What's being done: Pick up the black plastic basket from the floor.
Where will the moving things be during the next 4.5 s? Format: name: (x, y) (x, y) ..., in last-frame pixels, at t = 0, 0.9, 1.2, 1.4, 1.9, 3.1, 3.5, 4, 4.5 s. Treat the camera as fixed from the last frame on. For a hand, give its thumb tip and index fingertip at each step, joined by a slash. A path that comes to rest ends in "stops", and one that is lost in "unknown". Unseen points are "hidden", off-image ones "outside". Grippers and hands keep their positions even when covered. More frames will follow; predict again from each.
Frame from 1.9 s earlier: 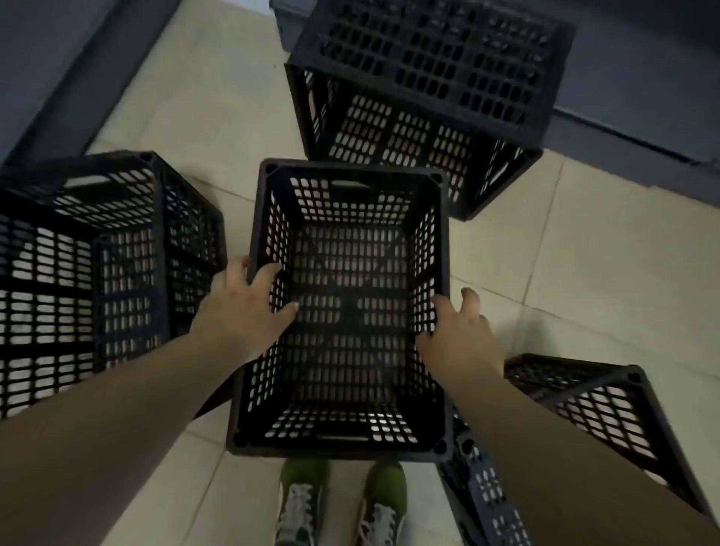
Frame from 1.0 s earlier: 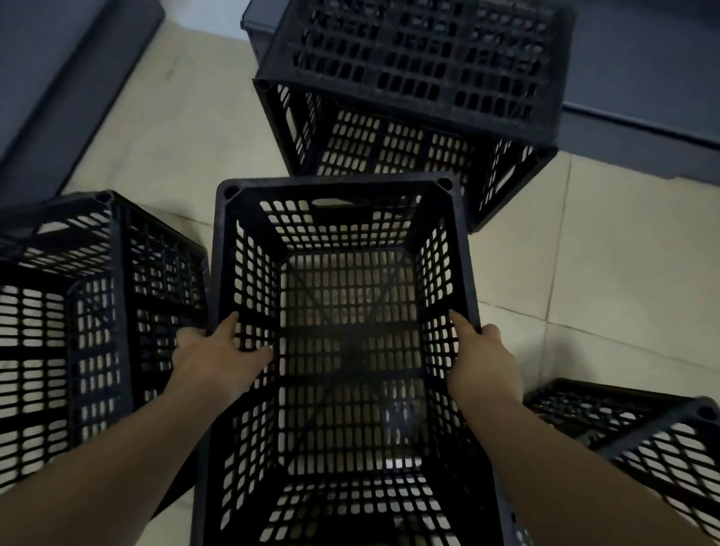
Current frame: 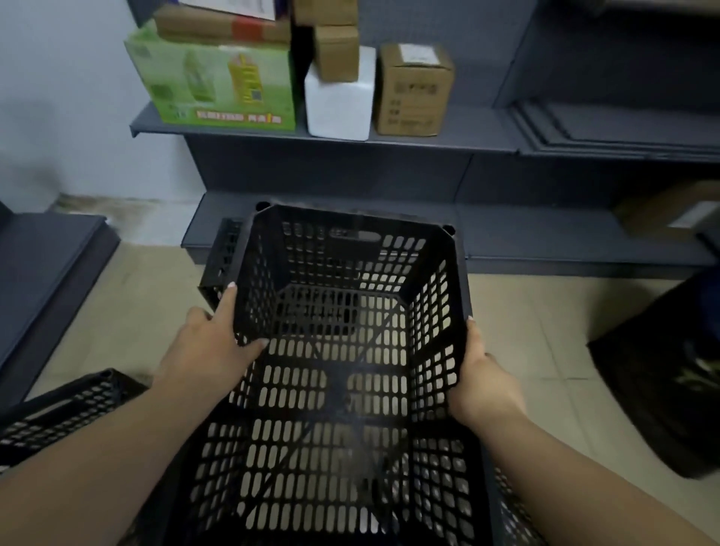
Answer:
black plastic basket: (338, 388) outside outside (597, 545) outside outside outside (588, 540) (598, 541)
left hand: (265, 333)/(226, 279) (523, 509)/(455, 452) (508, 505)/(444, 453) (514, 520)/(448, 481) outside outside outside outside outside
right hand: (458, 383)/(478, 312) outside/(713, 441) (686, 497)/(667, 417) (658, 467)/(637, 395) (629, 455)/(592, 398) (639, 490)/(604, 420) (633, 473)/(597, 409) (607, 436)/(572, 382) (631, 445)/(594, 387)

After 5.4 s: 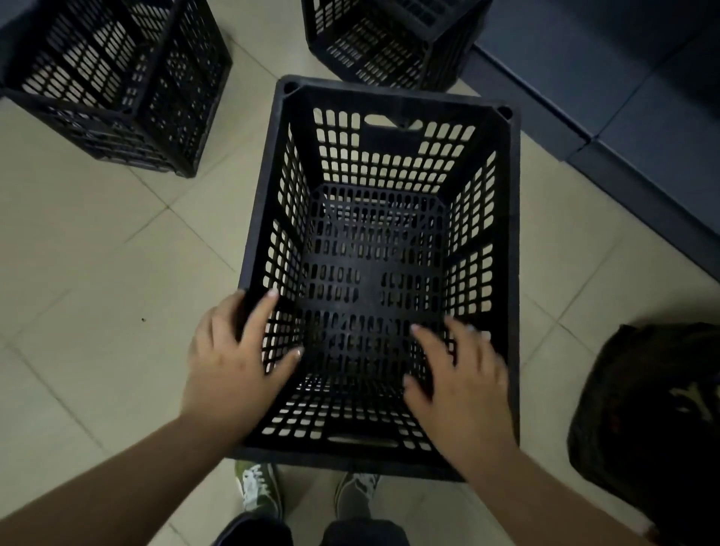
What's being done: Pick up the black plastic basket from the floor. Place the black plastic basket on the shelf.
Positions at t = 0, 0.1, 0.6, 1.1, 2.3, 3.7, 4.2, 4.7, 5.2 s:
black plastic basket: (377, 276) (377, 276) (389, 227) (471, 107) outside outside outside outside hidden
black plastic basket: (122, 77) (122, 77) (122, 77) (122, 77) (122, 77) (139, 66) outside outside hidden
left hand: (299, 347)/(268, 291) (319, 395)/(291, 337) (340, 371)/(317, 308) (418, 206)/(389, 151) outside (67, 12)/outside outside outside unknown
right hand: (406, 380)/(419, 329) (376, 417)/(390, 374) (378, 396)/(407, 336) (462, 234)/(514, 211) outside (168, 32)/(177, 27) outside outside unknown

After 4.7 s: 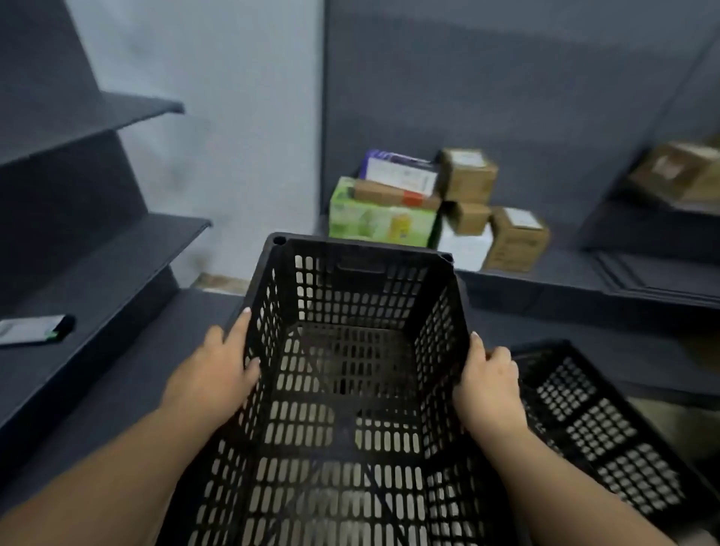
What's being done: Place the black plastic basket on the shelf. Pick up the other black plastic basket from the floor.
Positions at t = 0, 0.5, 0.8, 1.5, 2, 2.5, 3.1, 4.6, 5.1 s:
black plastic basket: (343, 411) (646, 443) outside (673, 364) (673, 382) (683, 379) (692, 382) hidden hidden
left hand: (259, 349)/(245, 302) (537, 349)/(523, 296) (619, 345)/(614, 291) (585, 325)/(574, 287) (595, 378)/(571, 341) (599, 372)/(576, 334) (599, 348)/(566, 330) (345, 273)/(329, 268) (363, 287)/(358, 279)
right hand: (471, 377)/(481, 328) outside outside outside (713, 335)/(697, 313) (709, 341)/(699, 309) (665, 320)/(649, 303) (408, 283)/(411, 277) (392, 308)/(401, 305)

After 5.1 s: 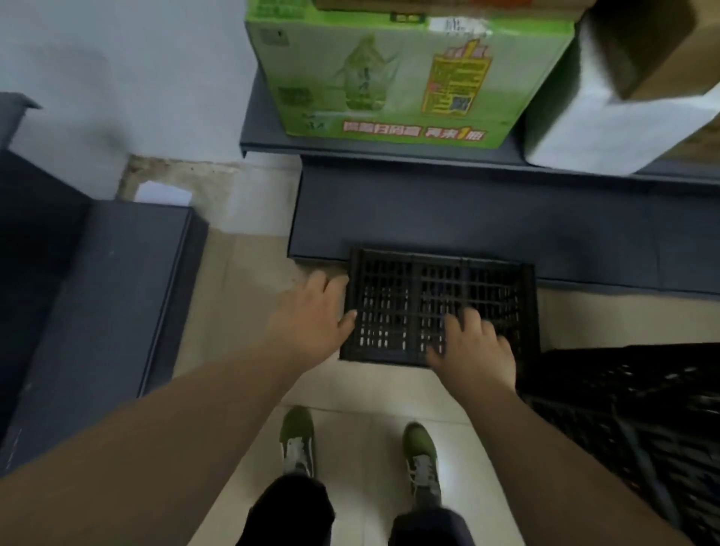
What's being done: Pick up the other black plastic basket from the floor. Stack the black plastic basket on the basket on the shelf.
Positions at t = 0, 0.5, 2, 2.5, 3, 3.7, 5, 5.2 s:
black plastic basket: (439, 310) (439, 310) (284, 408) (302, 371) (325, 369) (330, 386) hidden hidden
left hand: (355, 305)/(344, 271) (363, 324)/(352, 295) (204, 388)/(188, 374) (247, 379)/(226, 372) (320, 413)/(293, 415) (297, 427)/(260, 435) unknown
right hand: (427, 338)/(446, 313) (402, 391)/(412, 337) (276, 348)/(270, 329) (306, 333)/(292, 304) (349, 323)/(328, 305) (358, 334)/(331, 312) unknown

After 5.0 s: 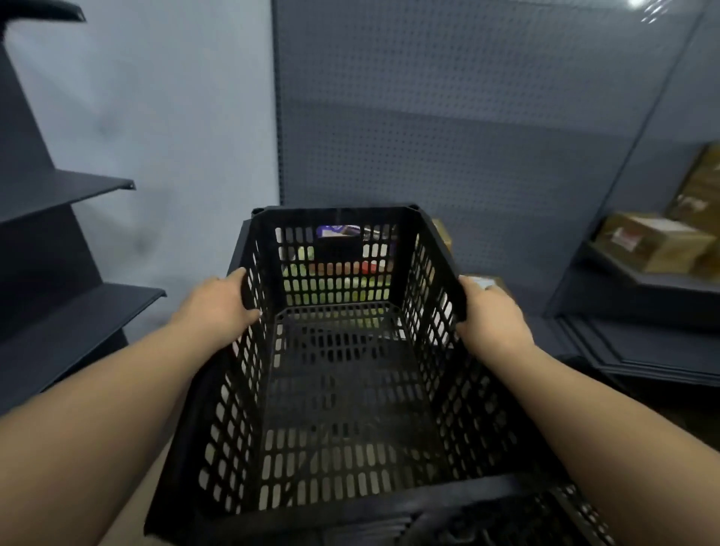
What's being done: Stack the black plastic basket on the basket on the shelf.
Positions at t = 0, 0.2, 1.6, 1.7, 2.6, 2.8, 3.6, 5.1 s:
black plastic basket: (343, 366) (412, 361) (652, 414) (682, 424) outside outside outside outside
left hand: (262, 309)/(246, 275) (326, 290)/(305, 253) (548, 403)/(519, 338) (570, 416)/(542, 356) outside outside outside outside
right hand: (468, 315)/(460, 270) (542, 304)/(539, 257) outside outside outside outside outside outside

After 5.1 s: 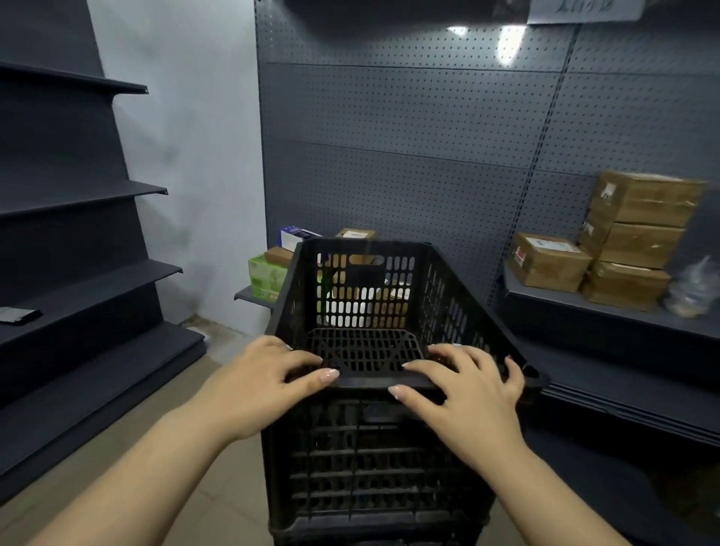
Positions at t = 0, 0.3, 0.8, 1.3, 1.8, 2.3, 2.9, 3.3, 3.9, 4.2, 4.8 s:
black plastic basket: hidden hidden hidden hidden hidden (246, 395) (283, 403) (307, 389) (360, 385) (385, 383) (380, 375)
black plastic basket: hidden (398, 538) (446, 509) (360, 453) (330, 404) (331, 444) (344, 440) (352, 409) (365, 411) (370, 401) (365, 398)
black plastic basket: (382, 383) (398, 379) (448, 365) (409, 340) (379, 309) (356, 315) (366, 305) (365, 285) (377, 286) (382, 282) (379, 276)
left hand: (331, 368)/(328, 357) (376, 373)/(357, 340) (528, 393)/(500, 340) (361, 285)/(373, 269) (334, 294)/(357, 283) (314, 288)/(338, 275) (334, 298)/(345, 271) (348, 291)/(348, 264) (358, 280)/(344, 271) (364, 275)/(343, 276) (362, 265)/(347, 272)
right hand: (399, 388)/(403, 363) (445, 370)/(433, 359) (543, 349)/(516, 335) (411, 296)/(432, 298) (349, 311)/(383, 323) (332, 360)/(376, 335) (382, 340)/(422, 321) (398, 309)/(430, 283) (403, 306)/(427, 284) (406, 306)/(424, 278) (405, 298)/(422, 277)

